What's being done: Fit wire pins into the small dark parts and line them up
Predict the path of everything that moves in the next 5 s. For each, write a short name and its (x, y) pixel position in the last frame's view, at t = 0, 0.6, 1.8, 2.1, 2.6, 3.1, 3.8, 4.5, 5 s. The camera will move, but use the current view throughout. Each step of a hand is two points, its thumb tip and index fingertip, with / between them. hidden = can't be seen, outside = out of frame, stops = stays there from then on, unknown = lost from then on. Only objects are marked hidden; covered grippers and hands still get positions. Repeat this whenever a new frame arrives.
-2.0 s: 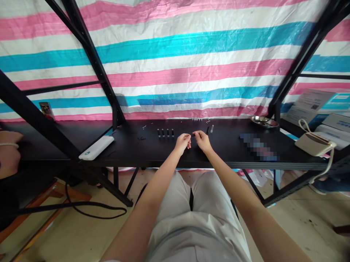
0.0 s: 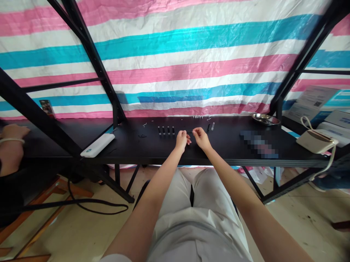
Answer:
small dark part with silver tip: (188, 134) (189, 133) (190, 133) (190, 134) (209, 127) (208, 130) (208, 130) hidden hidden
small dark part with silver tip: (173, 131) (173, 131) (173, 131) (173, 131) (173, 131) (173, 131) (173, 131) (173, 129) (185, 132)
left hand: (185, 130)/(186, 134) (186, 131)/(187, 131) (189, 130)/(187, 134) (189, 132)/(188, 135) (189, 135)/(189, 134) (188, 136)/(189, 134) (188, 135)/(187, 132) (182, 132)/(171, 126) (183, 128)/(183, 129)
right hand: (194, 132)/(194, 132) (192, 134)/(192, 133) (191, 136)/(189, 136) (190, 137)/(190, 138) (208, 129)/(209, 130) (211, 131)/(211, 132) (211, 129)/(214, 131) (201, 129)/(202, 136) (200, 131)/(201, 138)

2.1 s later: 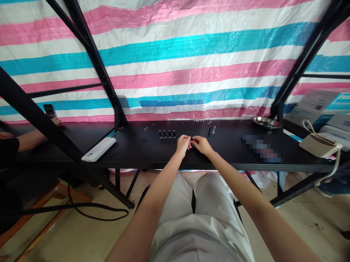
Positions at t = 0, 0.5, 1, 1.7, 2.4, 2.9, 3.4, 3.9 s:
small dark part with silver tip: (191, 138) (210, 131) (210, 133) (210, 133) hidden hidden hidden hidden
small dark part with silver tip: (174, 135) (174, 135) (174, 135) (174, 135) (174, 133) (187, 136) (192, 136) (193, 135)
left hand: (191, 136)/(189, 139) (190, 139)/(190, 138) (190, 139)/(190, 137) (190, 139)/(188, 136) (183, 136)/(172, 130) (184, 132)/(184, 133) (193, 136)/(194, 135) (187, 131)/(188, 135)
right hand: (192, 141)/(191, 142) (210, 132)/(210, 133) (212, 135)/(212, 136) (213, 133)/(216, 135) (202, 133)/(203, 140) (201, 135)/(203, 142) (200, 135)/(199, 139) (200, 135)/(199, 138)

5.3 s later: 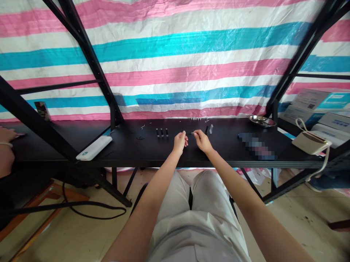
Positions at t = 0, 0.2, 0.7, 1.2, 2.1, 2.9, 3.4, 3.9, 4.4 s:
small dark part with silver tip: (192, 133) (194, 133) (193, 135) (192, 137) (207, 131) stops
small dark part with silver tip: (167, 132) (167, 132) (167, 132) (167, 132) (167, 132) (167, 132) (167, 132) (166, 130) (177, 133)
left hand: (185, 131)/(186, 138) (186, 132)/(186, 135) (182, 134)/(183, 133) (189, 135)/(189, 135) (190, 136)/(189, 137) (190, 137)/(189, 137) (179, 136)/(179, 128) (170, 132)/(166, 126) (178, 132)/(179, 133)
right hand: (195, 134)/(193, 134) (196, 133)/(194, 132) (196, 136)/(195, 136) (195, 138)/(193, 138) (206, 135)/(207, 137) (209, 134)/(212, 135) (209, 132)/(215, 131) (211, 132)/(215, 131) (213, 130)/(215, 128)

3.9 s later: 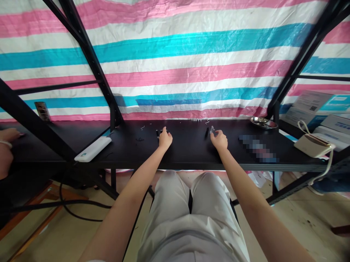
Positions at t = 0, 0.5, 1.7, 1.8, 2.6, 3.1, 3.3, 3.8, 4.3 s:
small dark part with silver tip: (166, 132) (177, 135) (193, 139) (193, 139) (192, 138) (188, 137) (188, 137) (190, 142) (206, 134)
left hand: (170, 133)/(166, 128) (178, 134)/(179, 134) (190, 140)/(191, 138) (190, 140)/(191, 138) (186, 138)/(188, 142) (182, 137)/(184, 137) (181, 136)/(183, 135) (188, 142)/(190, 140) (188, 143)/(189, 142)
right hand: (212, 134)/(216, 133) (214, 132)/(215, 130) (198, 136)/(198, 143) (198, 135)/(198, 143) (198, 135)/(198, 143) (194, 139)/(192, 137) (194, 139)/(192, 139) (192, 143)/(189, 142) (205, 136)/(204, 137)

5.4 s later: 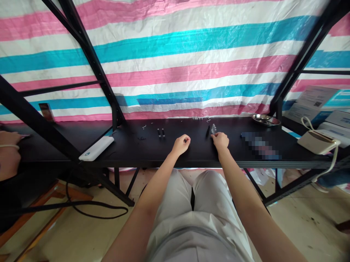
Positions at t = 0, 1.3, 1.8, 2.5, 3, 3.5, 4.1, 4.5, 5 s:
small dark part with silver tip: (164, 133) (164, 132) (181, 131) (186, 138) (189, 138) (189, 137) (190, 140) (207, 133) (208, 134)
left hand: (188, 141)/(190, 142) (171, 132)/(164, 127) (179, 132)/(179, 131) (186, 137)/(187, 135) (185, 134)/(185, 140) (186, 135)/(186, 139) (190, 141)/(191, 139) (188, 140)/(188, 138) (188, 140)/(188, 138)
right hand: (212, 135)/(214, 137) (212, 130)/(214, 133) (203, 133)/(204, 131) (195, 138)/(194, 139) (195, 139)/(194, 139) (194, 140)/(192, 138) (193, 142)/(191, 142) (206, 135)/(206, 136) (208, 137)/(208, 137)

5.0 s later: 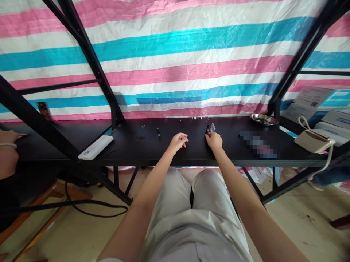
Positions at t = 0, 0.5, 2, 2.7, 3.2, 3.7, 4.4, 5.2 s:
small dark part with silver tip: (158, 132) (158, 132) (181, 133) (188, 138) (189, 138) (189, 139) (190, 139) (206, 135)
left hand: (187, 139)/(187, 137) (184, 138)/(185, 136) (182, 132)/(182, 131) (188, 136)/(187, 136) (190, 139)/(191, 138) (190, 138)/(190, 140) (190, 139)/(188, 141) (188, 139)/(187, 142)
right hand: (207, 136)/(207, 136) (210, 136)/(212, 138) (197, 136)/(198, 133) (192, 140)/(192, 139) (193, 140)/(191, 139) (192, 141)/(190, 141) (193, 142)/(191, 140) (206, 137)/(207, 138)

